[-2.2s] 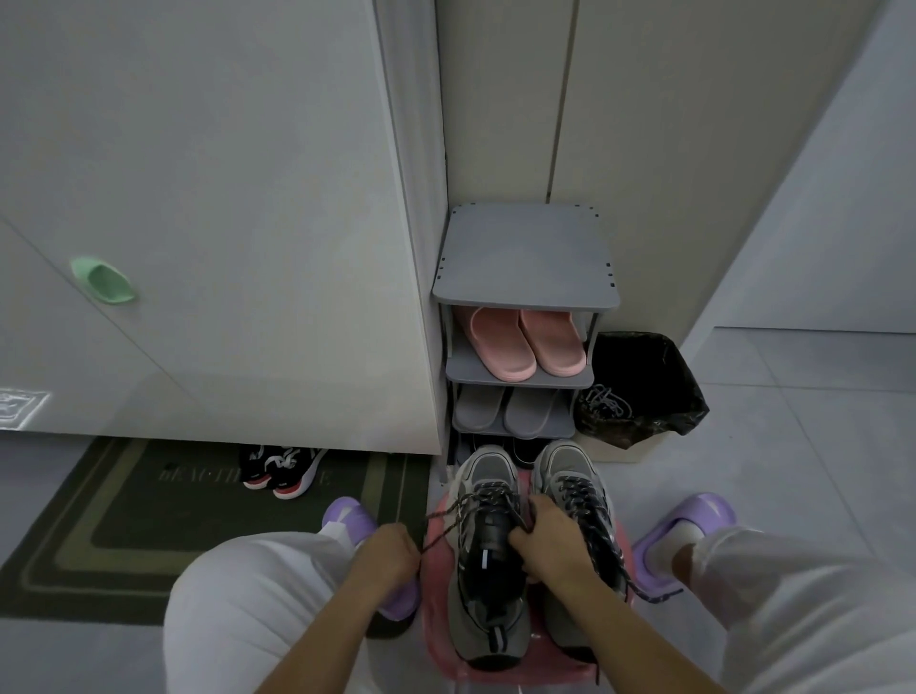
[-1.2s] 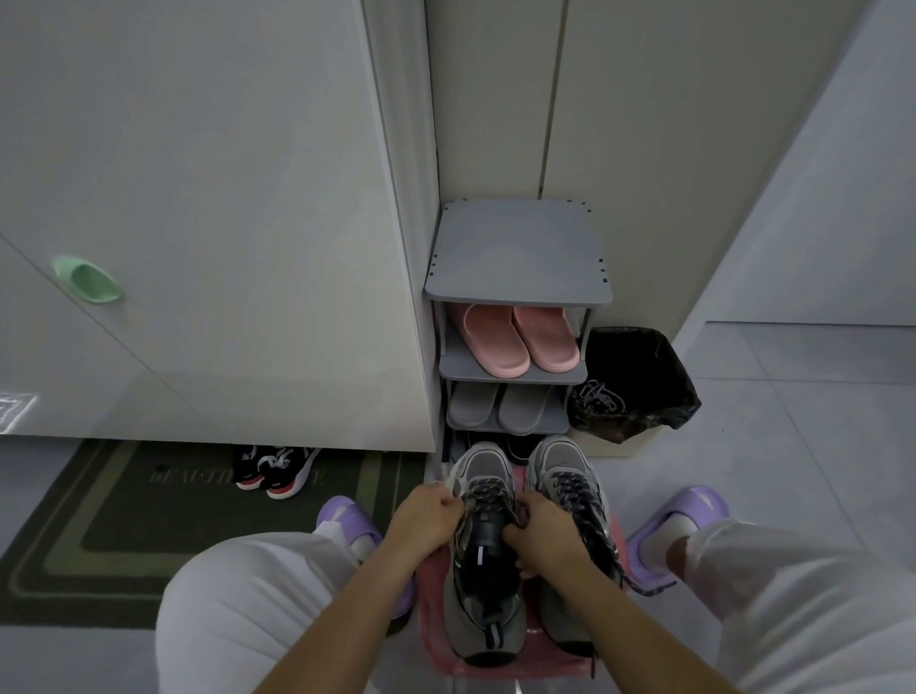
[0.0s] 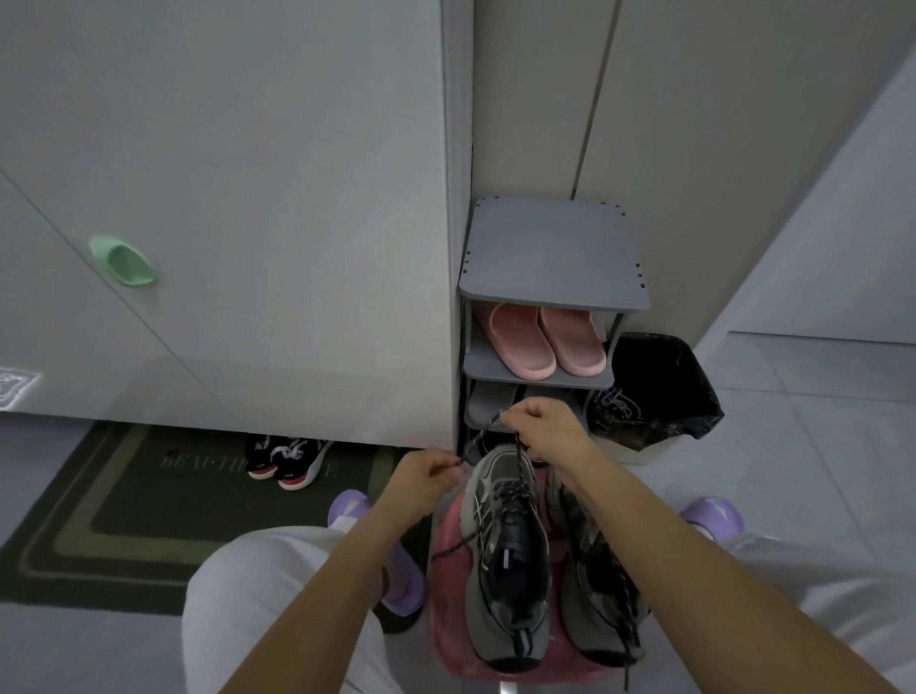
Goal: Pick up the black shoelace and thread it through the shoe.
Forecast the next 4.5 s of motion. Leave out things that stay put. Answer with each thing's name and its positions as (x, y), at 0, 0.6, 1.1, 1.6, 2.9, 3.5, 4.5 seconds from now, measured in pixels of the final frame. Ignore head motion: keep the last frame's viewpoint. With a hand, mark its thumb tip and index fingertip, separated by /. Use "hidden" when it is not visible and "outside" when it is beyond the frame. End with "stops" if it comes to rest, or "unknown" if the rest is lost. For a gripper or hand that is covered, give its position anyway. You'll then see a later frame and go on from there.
black shoelace: (498, 472) (478, 468) (497, 493) (499, 494) (514, 495) (503, 491) (501, 499)
left hand: (458, 471)/(466, 472) (458, 524)/(446, 537) (484, 497)/(480, 496) (490, 493)/(486, 493) (516, 531)/(506, 498) (510, 530)/(504, 495) (508, 530)/(503, 493)
right hand: (500, 415)/(505, 423) (484, 436)/(480, 421) (507, 502)/(515, 510) (507, 499)/(511, 504) (567, 473)/(567, 482) (519, 487)/(521, 487) (522, 492)/(527, 486)

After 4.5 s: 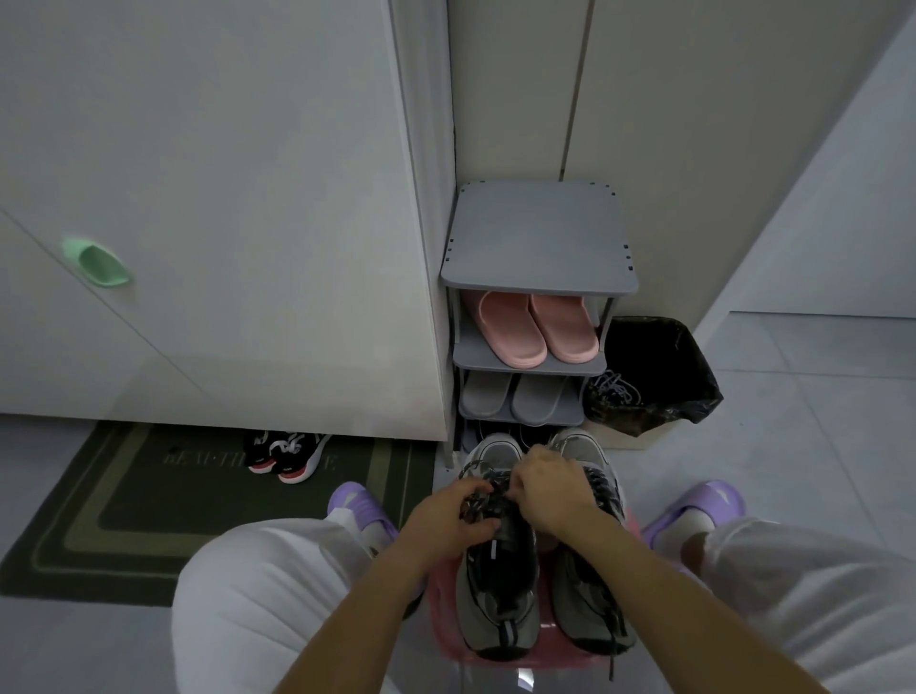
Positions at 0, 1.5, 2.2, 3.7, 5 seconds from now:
black shoelace: (490, 489) (505, 491) (510, 488) stops
left hand: (497, 520)/(492, 483) (495, 516)/(493, 472) (474, 489)/(476, 488) (542, 518)/(516, 498) (508, 503)/(513, 502)
right hand: (510, 483)/(517, 476) (554, 482)/(558, 474) (622, 454)/(625, 459) (547, 492)/(551, 499) (520, 518)/(535, 536)

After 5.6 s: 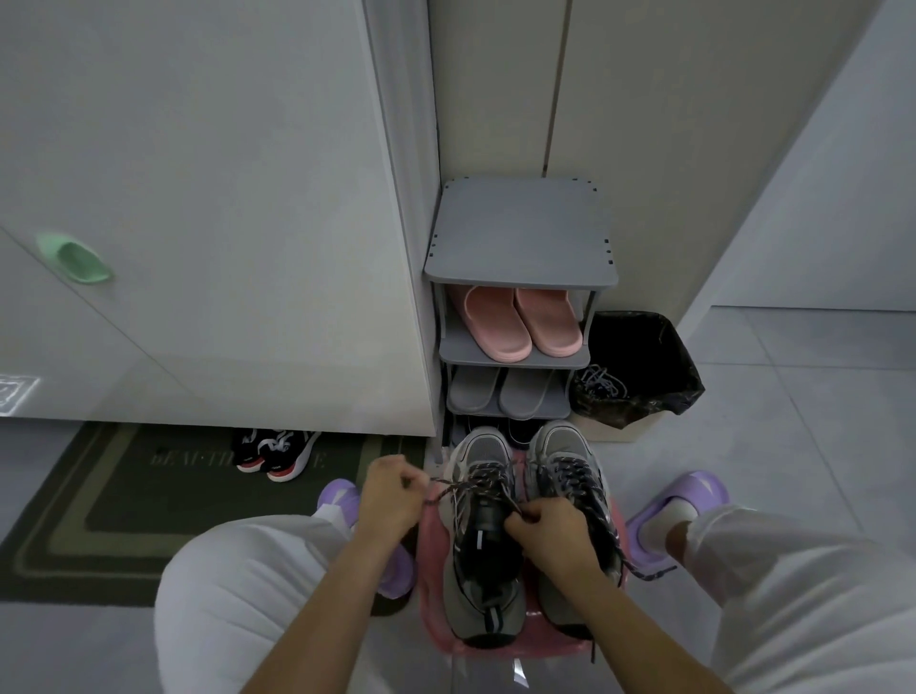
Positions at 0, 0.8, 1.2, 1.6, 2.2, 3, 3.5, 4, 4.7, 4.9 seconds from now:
black shoelace: (482, 488) (502, 482) (483, 486) (492, 482) (493, 483) (461, 477) (475, 469) (463, 479) stops
left hand: (416, 477)/(420, 496) (502, 495)/(498, 495) (428, 480)/(424, 500) (485, 495)/(483, 483) (483, 490)/(469, 519) (459, 424)/(459, 444) (457, 477)/(451, 484) (446, 482)/(440, 486) (456, 487)/(451, 483) (459, 491)/(453, 485)
right hand: (512, 516)/(515, 534) (508, 516)/(517, 535) (508, 519)/(511, 532) (510, 521)/(520, 534) (508, 518)/(516, 534) (460, 446)/(483, 461) (481, 415)/(487, 422) (487, 494)/(485, 503) (470, 503)/(475, 495) (470, 503)/(475, 494)

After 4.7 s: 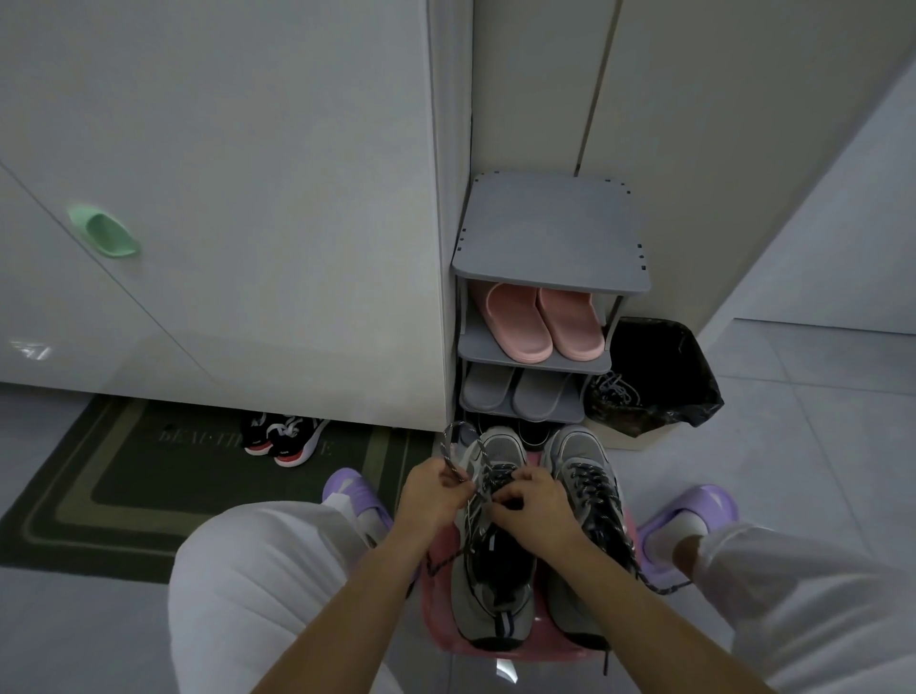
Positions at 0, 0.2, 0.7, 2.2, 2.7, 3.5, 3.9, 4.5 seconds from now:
black shoelace: (484, 477) (485, 477) (487, 478) (488, 487) (503, 483) (506, 487) (516, 480) (518, 480)
left hand: (471, 486)/(468, 482) (474, 490)/(469, 484) (480, 496)/(474, 490) (490, 509)/(483, 473) (487, 509)/(481, 482) (461, 501)/(453, 511) (524, 509)/(511, 498) (523, 512)/(515, 505)
right hand: (485, 503)/(489, 496) (485, 504)/(490, 494) (498, 499)/(488, 492) (511, 484)/(509, 473) (560, 473)/(562, 463) (600, 480)/(599, 472) (552, 490)/(557, 490) (544, 488)/(543, 493)

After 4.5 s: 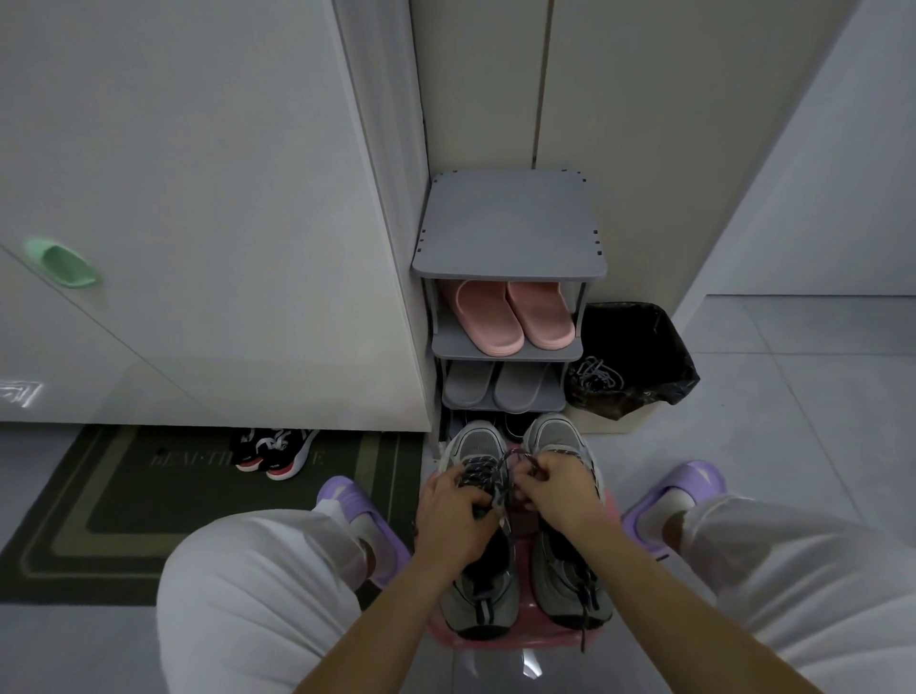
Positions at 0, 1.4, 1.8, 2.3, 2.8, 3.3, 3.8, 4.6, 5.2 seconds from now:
black shoelace: (492, 471) (491, 473) (491, 473) (494, 479) (473, 485) (470, 485) (462, 484) (466, 472) (468, 477)
left hand: (501, 502)/(494, 496) (504, 504)/(494, 495) (499, 506)/(496, 490) (482, 489)/(482, 490) (419, 508)/(427, 522) (399, 554)/(397, 569) (449, 492)/(444, 501) (443, 506)/(441, 512) (455, 493)/(452, 490)
right hand: (519, 477)/(517, 481) (513, 493)/(512, 500) (509, 494)/(514, 500) (493, 512)/(510, 522) (499, 509)/(509, 511) (502, 509)/(509, 501) (470, 475)/(473, 470) (467, 427)/(467, 433) (459, 505)/(464, 498)

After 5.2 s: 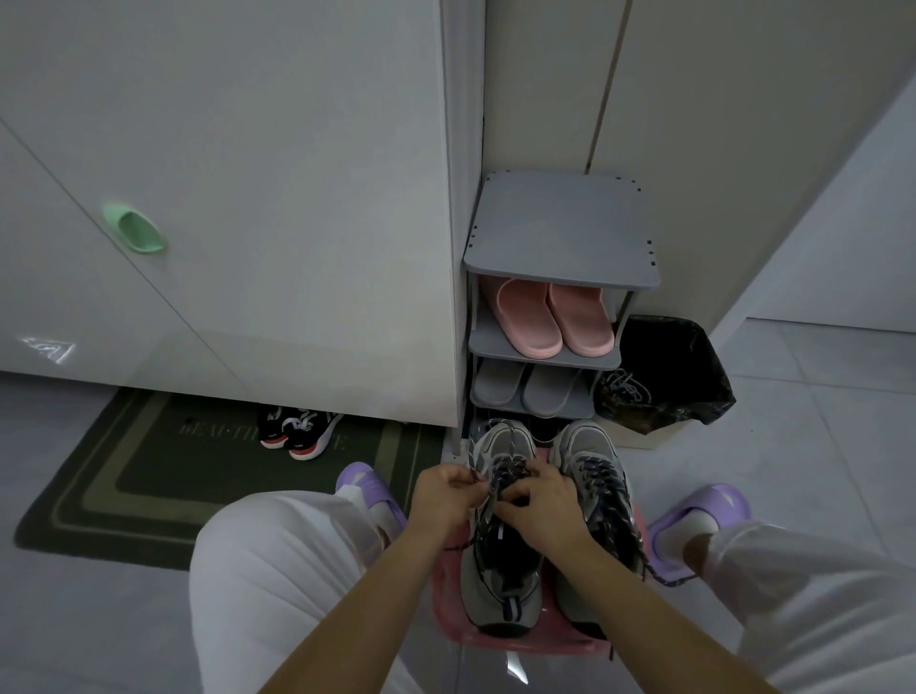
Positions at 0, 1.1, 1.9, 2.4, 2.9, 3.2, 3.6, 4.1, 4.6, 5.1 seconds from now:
left hand: (487, 489)/(485, 486) (496, 492)/(477, 467) (493, 493)/(487, 479) (496, 492)/(494, 482) (491, 484)/(491, 488) (490, 486)/(487, 488) (490, 482)/(489, 480) (489, 475)/(489, 476) (489, 460)/(489, 466) (491, 458)/(486, 466)
right hand: (491, 501)/(495, 495) (544, 493)/(542, 498) (505, 506)/(515, 493) (556, 533)/(562, 531) (548, 485)/(547, 496) (544, 492)/(547, 503) (538, 475)/(537, 481) (535, 470)/(535, 474) (537, 460)/(536, 468) (534, 456)/(539, 467)

